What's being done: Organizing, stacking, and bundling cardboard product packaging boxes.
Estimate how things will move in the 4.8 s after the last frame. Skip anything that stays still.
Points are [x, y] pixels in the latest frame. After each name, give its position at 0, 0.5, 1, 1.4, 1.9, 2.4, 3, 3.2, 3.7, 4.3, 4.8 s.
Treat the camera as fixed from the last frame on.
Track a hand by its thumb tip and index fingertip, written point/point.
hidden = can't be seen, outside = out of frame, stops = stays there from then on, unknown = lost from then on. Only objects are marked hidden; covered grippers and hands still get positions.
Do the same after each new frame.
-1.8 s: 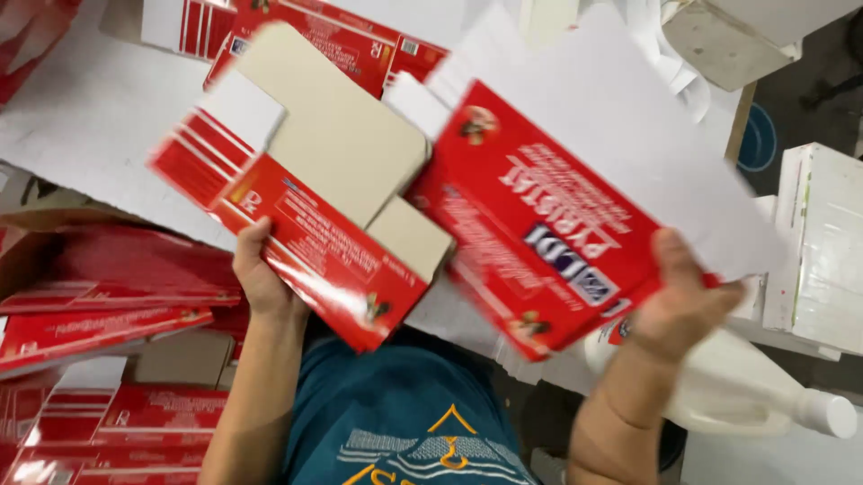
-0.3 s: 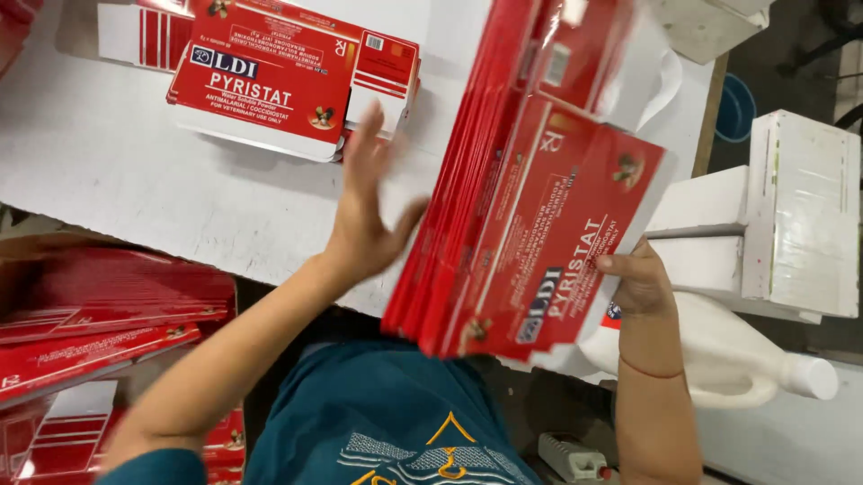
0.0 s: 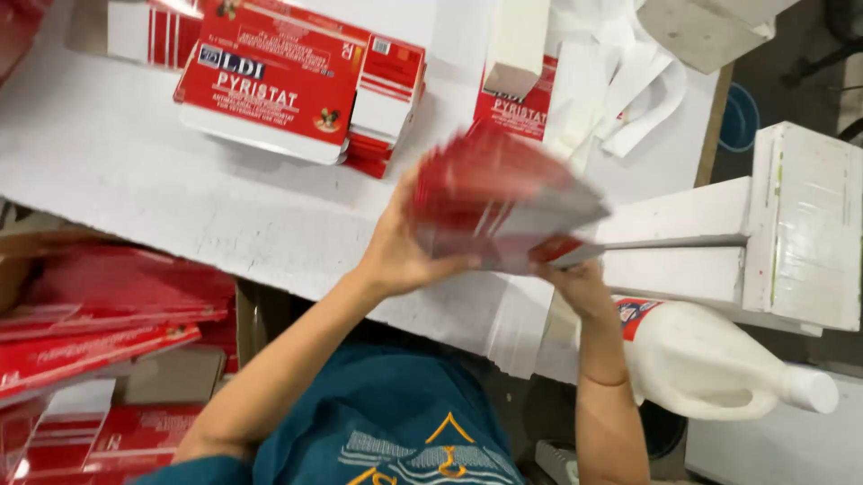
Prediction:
bunch of flat red Pyristat cartons: [502, 202] [497, 236] [486, 239] [533, 231] [530, 228] [530, 227] [538, 223] [538, 222] [535, 220] [523, 231] [497, 223]
left hand: [475, 257]/[427, 143] [473, 297]/[431, 185] [479, 269]/[445, 222] [522, 308]/[491, 230] [528, 232]/[504, 202] [543, 244]/[540, 191] [547, 253]/[541, 191] [540, 250]/[541, 183] [541, 258]/[542, 190] [212, 40]/outside [159, 40]/[191, 28]
right hand: [534, 265]/[541, 243] [560, 274]/[556, 247] [597, 230]/[580, 206] [547, 215]/[574, 158] [548, 214]/[568, 156] [547, 218]/[569, 160] [552, 215]/[570, 160] [551, 216]/[569, 158] [552, 216]/[569, 158] [562, 230]/[581, 163] [545, 238]/[567, 180]

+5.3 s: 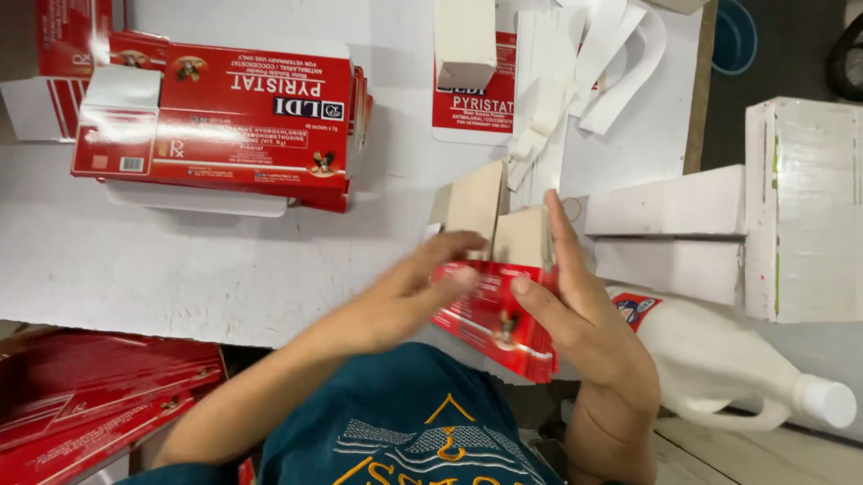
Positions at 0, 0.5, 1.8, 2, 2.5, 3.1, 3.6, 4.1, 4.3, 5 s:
thick stack of flat red Pyristat cartons: [227, 128] [227, 128] [227, 128] [227, 128] [227, 128] [227, 128] [227, 128] [208, 125] [229, 116] [275, 172]
bunch of flat red Pyristat cartons: [496, 276] [507, 283] [531, 291] [555, 301] [670, 220] outside outside hidden hidden hidden
left hand: [451, 261]/[466, 233] [527, 330]/[496, 231] [338, 255]/[329, 229] [185, 133]/[155, 74] [254, 93]/[211, 22] outside outside [118, 116]/[142, 139] [167, 115]/[174, 134] [201, 223]/[147, 178]
right hand: [522, 278]/[550, 198] [536, 283]/[540, 210] [578, 300]/[595, 215] [626, 321]/[636, 246] [769, 340]/[813, 278] [335, 312]/[307, 265] [414, 193]/[415, 170] [367, 116]/[377, 120] [344, 117]/[354, 117] [408, 181]/[407, 158]

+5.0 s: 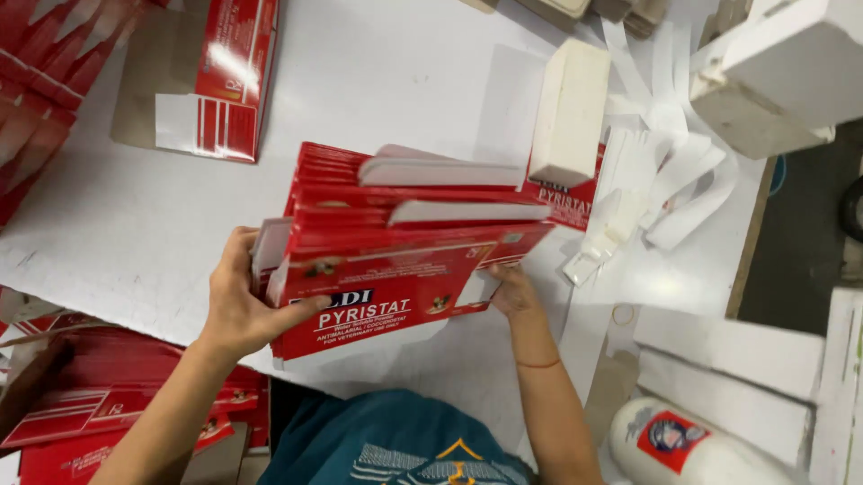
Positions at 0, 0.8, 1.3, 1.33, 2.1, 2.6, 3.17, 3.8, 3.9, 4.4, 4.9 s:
thick stack of flat red Pyristat cartons: [398, 256] [442, 422] [445, 400] [445, 395] [441, 407] [434, 423] [439, 344] [437, 435] [439, 418] [441, 427] [443, 426]
left hand: [320, 292]/[279, 238] [337, 283]/[361, 273] [303, 304]/[351, 291] [300, 305]/[349, 292] [335, 300]/[361, 326] [319, 359]/[331, 320] [296, 323]/[315, 312] [309, 360]/[329, 332] [308, 354]/[330, 332] [357, 307]/[373, 322] [361, 305]/[380, 330]
right hand: [488, 264]/[487, 238] [586, 372]/[543, 339] [574, 412]/[564, 350] [556, 417]/[564, 346] [615, 391]/[603, 335] [597, 440]/[554, 376] [586, 387]/[547, 365] [594, 454]/[564, 391] [596, 449]/[567, 386] [576, 398]/[554, 392] [499, 433]/[523, 382]

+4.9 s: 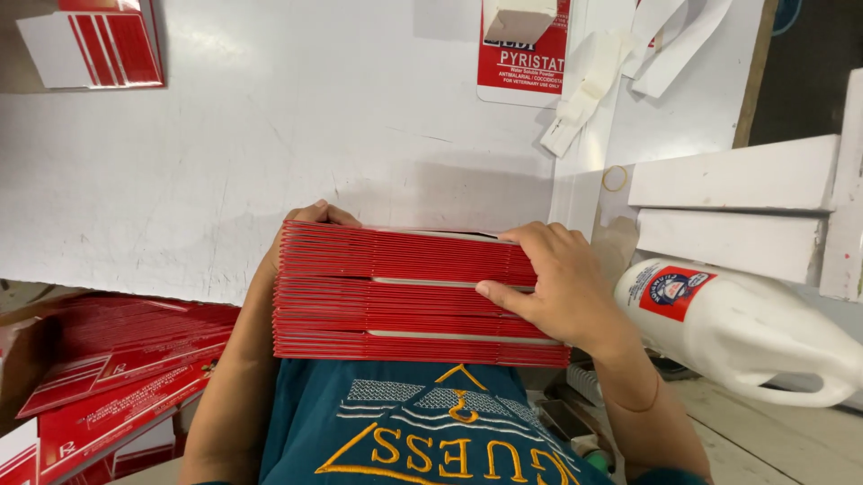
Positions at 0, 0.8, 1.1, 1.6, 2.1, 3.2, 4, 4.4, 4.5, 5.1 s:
left hand: [325, 200]/[355, 226] [326, 199]/[356, 227] [326, 200]/[355, 227] [327, 198]/[355, 226] [331, 204]/[356, 231] [363, 266]/[304, 175] [417, 293]/[391, 210] [385, 352]/[337, 242] [368, 351]/[322, 238] [356, 343]/[328, 271]
right hand: [482, 291]/[503, 238] [489, 283]/[503, 243] [484, 309]/[504, 242] [480, 348]/[503, 238] [470, 358]/[482, 256] [464, 347]/[475, 236] [461, 344]/[472, 237] [465, 340]/[466, 237] [468, 337]/[464, 241] [464, 336]/[456, 245]

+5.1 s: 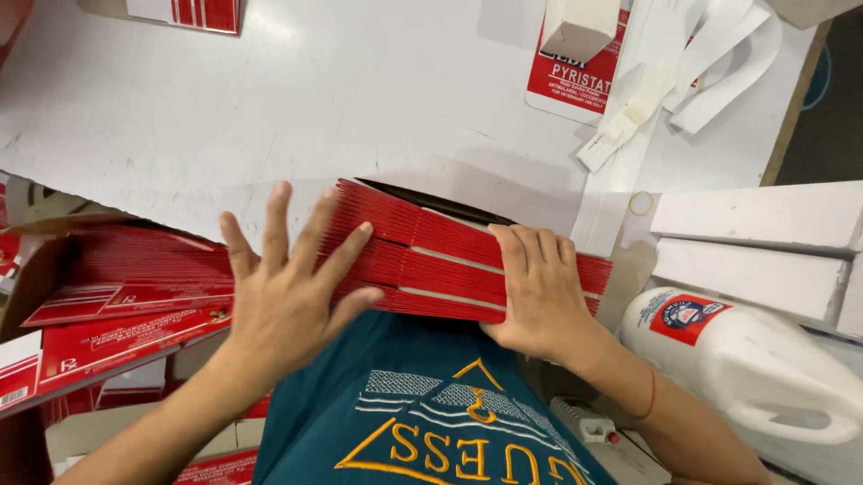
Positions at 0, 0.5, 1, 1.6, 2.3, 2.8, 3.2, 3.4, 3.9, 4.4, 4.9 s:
thick stack of flat red Pyristat cartons: [452, 263] [454, 260] [483, 215] [433, 161] [446, 102] [170, 150] [185, 156] [182, 158] [186, 163] [184, 158] [176, 157]
long white paper strip: hidden hidden hidden hidden hidden hidden hidden hidden [598, 232] [650, 227] [812, 206]
left hand: [384, 307]/[367, 235] [316, 284]/[268, 193] [392, 257]/[349, 193] [378, 234]/[371, 164] [382, 180]/[355, 96] [99, 156]/[109, 142] [112, 170]/[122, 154] [107, 172]/[120, 160] [115, 183]/[125, 160] [110, 180]/[117, 164] [109, 177]/[109, 164]
right hand: [482, 322]/[493, 230] [491, 304]/[499, 226] [549, 303]/[579, 198] [523, 244]/[543, 185] [484, 207]/[494, 142] [474, 144]/[480, 128] [587, 219]/[624, 223] [595, 228]/[628, 236] [595, 245]/[613, 245] [661, 242]/[664, 246] [829, 212]/outside

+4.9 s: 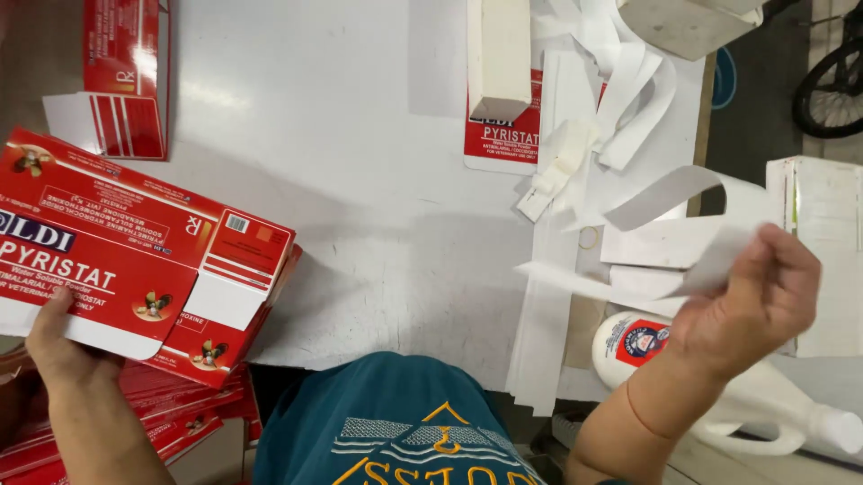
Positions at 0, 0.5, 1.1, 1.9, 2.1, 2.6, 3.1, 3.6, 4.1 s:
thick stack of flat red Pyristat cartons: [135, 256] [125, 242] [128, 234] [137, 238] [145, 237] [145, 230] [149, 224] [161, 226] [396, 312]
long white paper strip: [721, 236] [647, 15] [419, 287] [443, 199] [423, 219] [410, 226] [428, 216] [425, 211] [425, 151]
left hand: [66, 292]/[66, 275] [67, 276]/[63, 263] [70, 269]/[74, 252] [76, 278]/[82, 261] [77, 276]/[81, 258] [73, 272]/[75, 258] [78, 266]/[77, 248] [151, 295]/[106, 265] [427, 348]/[458, 284]
right hand: [736, 240]/[763, 229] [598, 90]/outside [419, 322]/[424, 278] [443, 284]/[443, 229] [429, 320]/[428, 273] [399, 335]/[401, 289] [412, 367]/[405, 317] [423, 384]/[413, 347] [587, 296]/[583, 250]

